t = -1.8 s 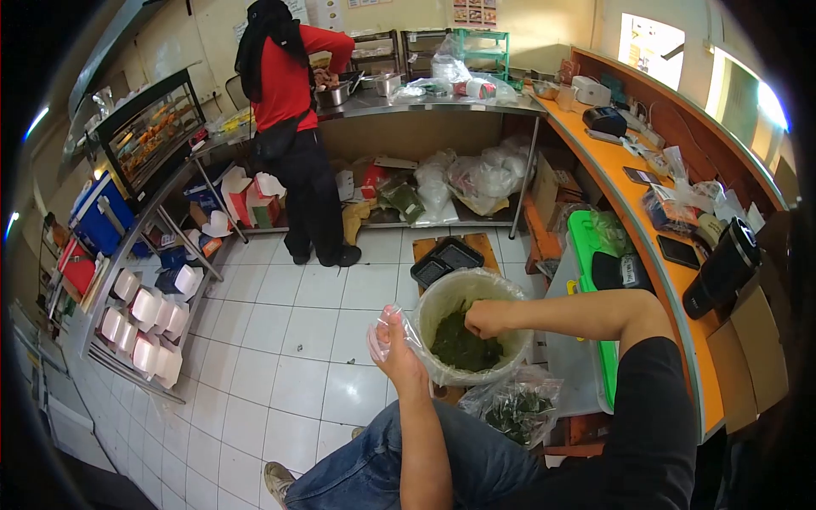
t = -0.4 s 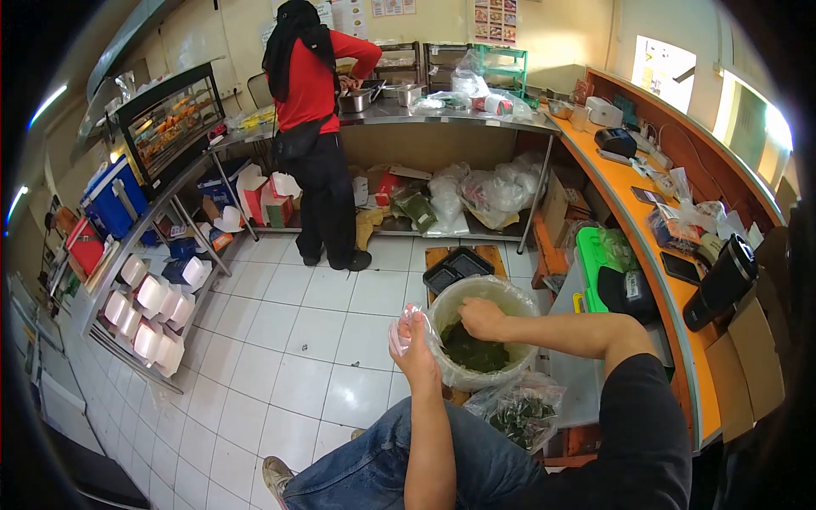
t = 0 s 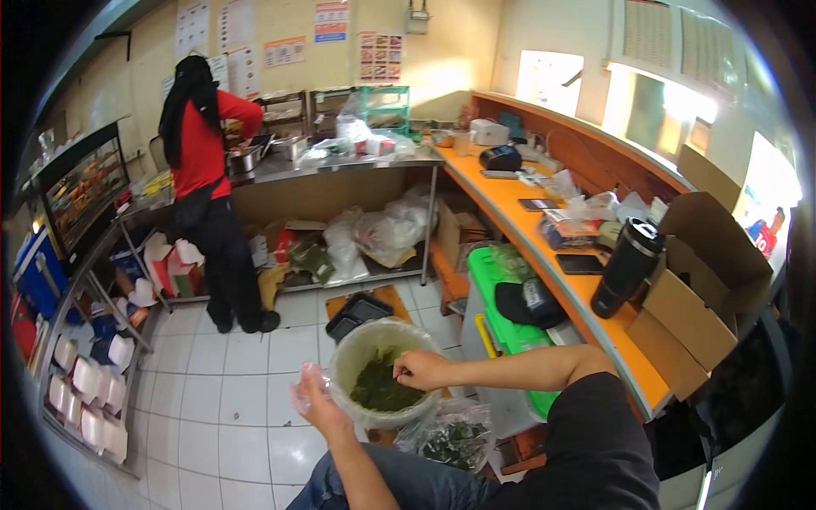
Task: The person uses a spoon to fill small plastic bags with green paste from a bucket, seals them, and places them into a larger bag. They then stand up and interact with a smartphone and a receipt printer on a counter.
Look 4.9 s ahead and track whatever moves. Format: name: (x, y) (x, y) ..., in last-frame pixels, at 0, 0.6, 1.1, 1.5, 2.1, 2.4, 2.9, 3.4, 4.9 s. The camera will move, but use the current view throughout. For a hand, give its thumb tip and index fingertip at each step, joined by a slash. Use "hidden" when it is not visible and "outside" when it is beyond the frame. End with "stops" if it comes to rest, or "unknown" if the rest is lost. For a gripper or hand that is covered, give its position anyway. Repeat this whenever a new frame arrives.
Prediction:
black long-handled spoon: (394, 379) (442, 366) (448, 377) (445, 375) (444, 376) (444, 379) (440, 377) (433, 359) (424, 364)
stack of small zip bags: (303, 390) (306, 388) (302, 387) (310, 386) (340, 376) (340, 377) (347, 380) (364, 381) (348, 383)
small clear zip bag: (326, 385) hidden hidden hidden (366, 373) (369, 375) (368, 371) (377, 365) (360, 365)
left hand: (309, 372)/(305, 369) (305, 374)/(307, 368) (299, 375)/(299, 370) (307, 374)/(306, 368) (364, 368)/(349, 356) (364, 369)/(349, 358) (371, 369)/(355, 355) (389, 374)/(367, 357) (371, 370)/(350, 358)
right hand: (401, 380)/(399, 376) (457, 372)/(456, 366) (466, 383)/(465, 378) (464, 383)/(464, 379) (461, 384)/(461, 378) (460, 385)/(460, 380) (459, 386)/(458, 382) (460, 366)/(458, 362) (448, 361)/(443, 356)

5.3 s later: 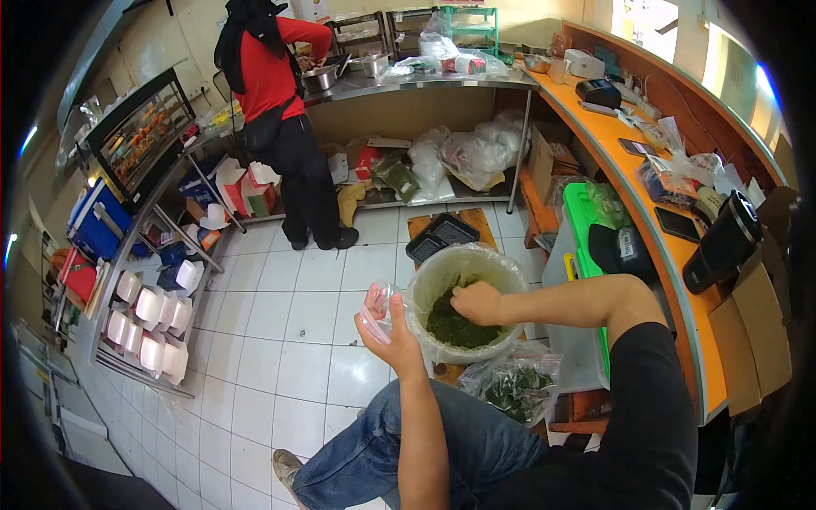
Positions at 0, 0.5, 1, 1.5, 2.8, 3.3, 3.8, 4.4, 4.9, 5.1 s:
black long-handled spoon: (484, 316) (460, 332) (502, 312) (522, 317) (520, 314) (518, 316) (516, 313) (528, 288) (541, 264) (537, 262)
stack of small zip bags: (375, 316) (372, 315) (369, 319) (371, 321) (376, 317) (377, 316) (379, 317) (416, 312) (434, 310) (438, 309)
small clear zip bag: (396, 301) (392, 298) (391, 299) (391, 302) (404, 305) (406, 306) (408, 306) (433, 294) (452, 295) (455, 295)
left hand: (397, 296)/(383, 302) (388, 294)/(381, 299) (383, 297)/(379, 312) (387, 300)/(376, 301) (398, 296)/(384, 312) (398, 297)/(385, 311) (401, 296)/(387, 311) (443, 300)/(420, 285) (463, 305)/(440, 286) (465, 307)/(443, 286)
right hand: (469, 310)/(465, 306) (453, 333)/(454, 334) (523, 317)/(519, 320) (544, 325)/(541, 327) (540, 325)/(538, 326) (536, 326)/(532, 327) (536, 325)/(531, 326) (554, 303)/(549, 298) (573, 279)/(565, 275) (573, 265)/(563, 266)

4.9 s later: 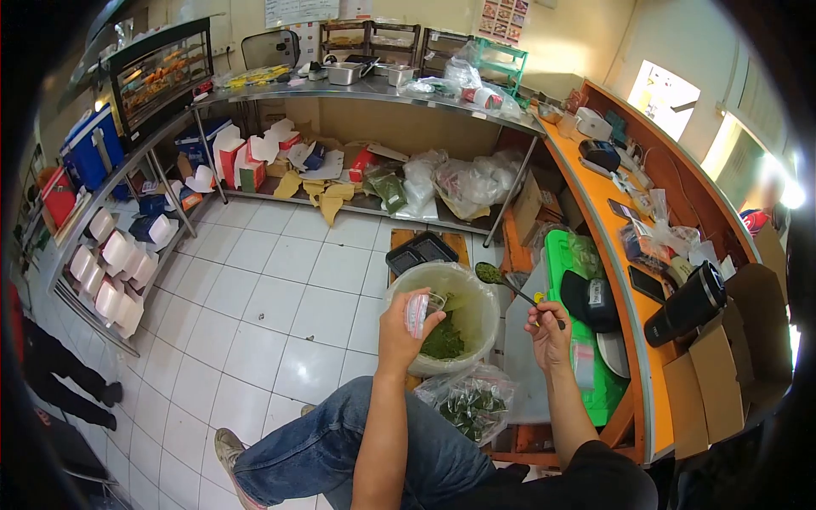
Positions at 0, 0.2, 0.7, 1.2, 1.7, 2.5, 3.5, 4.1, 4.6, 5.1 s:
black long-handled spoon: (520, 293) (516, 291) (499, 296) (483, 300) (468, 311) (496, 286) (451, 295) stops
small clear zip bag: (436, 303) (439, 304) (446, 311) (449, 316) (440, 311) (437, 313) (452, 326) (455, 324) (452, 329) (450, 330)
left hand: (445, 315)/(426, 294) (446, 317)/(429, 295) (452, 326)/(437, 300) (457, 332)/(444, 302) (454, 327)/(442, 305) (451, 325)/(435, 302) (458, 339)/(447, 319) (445, 316)/(433, 314) (446, 322)/(439, 320) (450, 327)/(441, 321)
right hand: (546, 311)/(540, 307) (549, 299)/(539, 299) (540, 287)/(528, 291) (513, 281)/(503, 289) (488, 320)/(480, 310) (526, 282)/(519, 283) (472, 331)/(471, 324) (472, 314)/(481, 308) (464, 320)/(470, 309) (458, 325)/(463, 308)

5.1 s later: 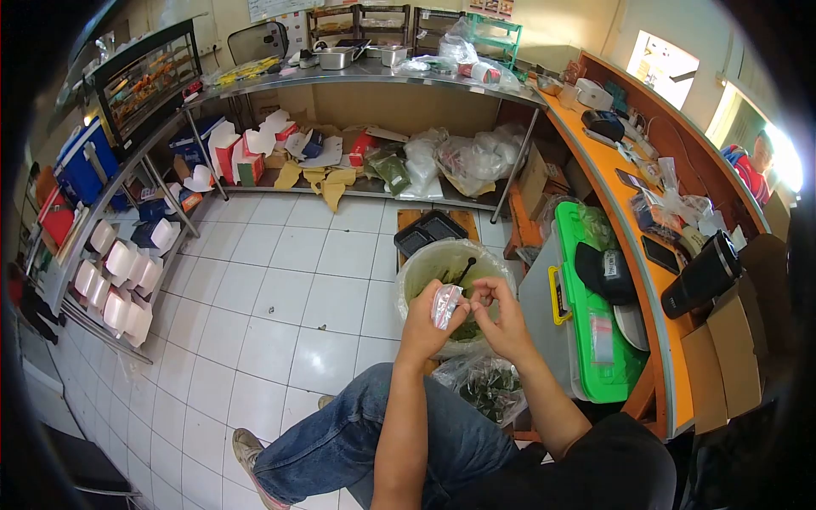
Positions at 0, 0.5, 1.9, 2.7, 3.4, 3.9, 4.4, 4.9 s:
stack of small zip bags: (445, 306) (447, 305) (420, 289) (448, 309) (426, 302) stops
small clear zip bag: hidden hidden hidden hidden (474, 319) (469, 304) (450, 308) (453, 306)
left hand: (468, 307)/(458, 301) (471, 309)/(456, 303) (428, 280)/(443, 290) (469, 310)/(469, 305) (446, 294)/(452, 304) (462, 311)/(457, 308) (457, 305)/(444, 304) (452, 308)/(445, 301)
right hand: (475, 304)/(480, 286) (480, 303)/(490, 291) (471, 377)/(478, 357) (480, 309)/(478, 299) (488, 310)/(485, 295) (489, 304)/(497, 280) (458, 303)/(458, 297) (467, 300)/(464, 301)

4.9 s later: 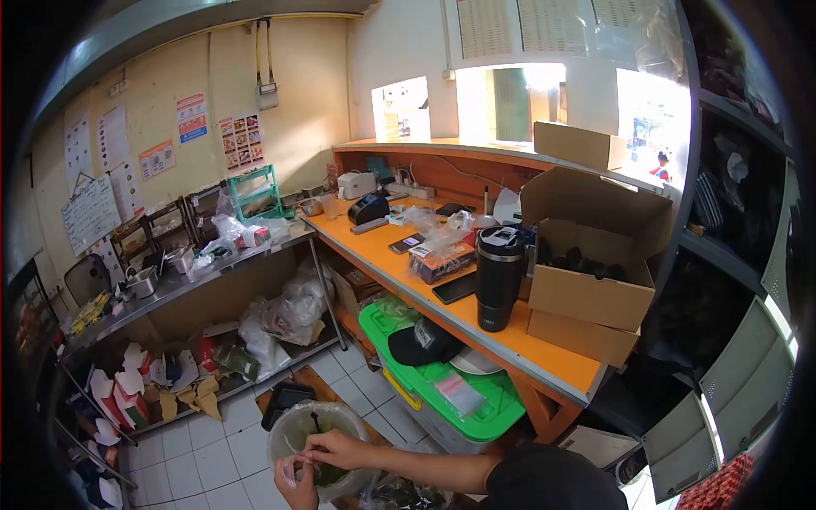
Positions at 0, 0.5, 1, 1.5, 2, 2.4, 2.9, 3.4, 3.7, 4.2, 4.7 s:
stack of small zip bags: (291, 473) (300, 468) (284, 471) (287, 471) (283, 473) (316, 456) (312, 458) (308, 461) (281, 465) (253, 489) (252, 489)
small clear zip bag: (307, 463) hidden hidden hidden (299, 456) hidden hidden hidden hidden (256, 472) (253, 472)
left hand: (310, 463)/(303, 461) (306, 459)/(297, 453) (297, 463)/(290, 464) (300, 462)/(296, 464) (305, 460)/(290, 456) (316, 458)/(312, 452) (312, 460)/(306, 454) (310, 459)/(303, 455) (291, 458)/(278, 450) (256, 466)/(250, 466) (253, 466)/(250, 469)
right hand: (308, 455)/(310, 456) (299, 456)/(305, 453) (300, 461)/(291, 454) (321, 473)/(312, 465) (308, 446)/(310, 446) (315, 437)/(311, 443) (306, 447)/(304, 448) (307, 452)/(302, 449) (313, 427)/(311, 428) (329, 398)/(339, 410) (321, 436)/(321, 434)

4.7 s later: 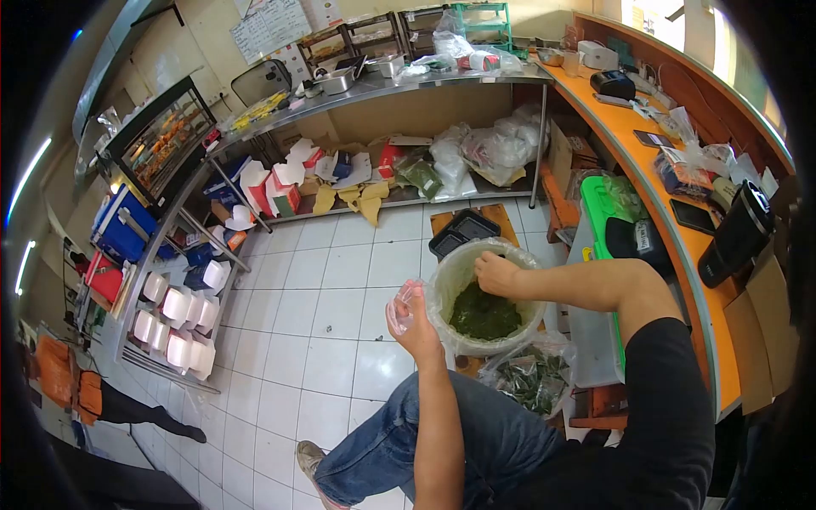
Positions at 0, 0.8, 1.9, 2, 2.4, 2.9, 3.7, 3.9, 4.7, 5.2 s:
black long-handled spoon: hidden hidden (503, 316) (512, 312) (525, 315) (531, 304) (523, 293) (510, 298) (494, 301) (500, 296)
stack of small zip bags: (399, 314) (398, 313) (391, 319) (390, 320) (415, 306) (443, 301) (474, 314) (479, 314) (475, 305) (470, 306)
small clear zip bag: (413, 295) (412, 295) (407, 299) (408, 301) (434, 295) (461, 291) (488, 306) (492, 308) (489, 313) (485, 311)
left hand: (417, 288)/(409, 290) (413, 288)/(408, 284) (401, 294)/(396, 289) (400, 294)/(395, 290) (439, 290)/(426, 298) (470, 297)/(451, 286) (496, 317)/(480, 294) (502, 320)/(485, 294) (494, 314)/(472, 300) (490, 311)/(466, 299)
right hand: (492, 283)/(493, 281) (488, 320)/(487, 319) (515, 317)/(509, 325) (528, 318)/(521, 325) (543, 323)/(533, 328) (548, 312)/(539, 316) (548, 287)/(545, 294) (535, 291)/(532, 295) (529, 294)/(515, 289) (536, 292)/(523, 284)

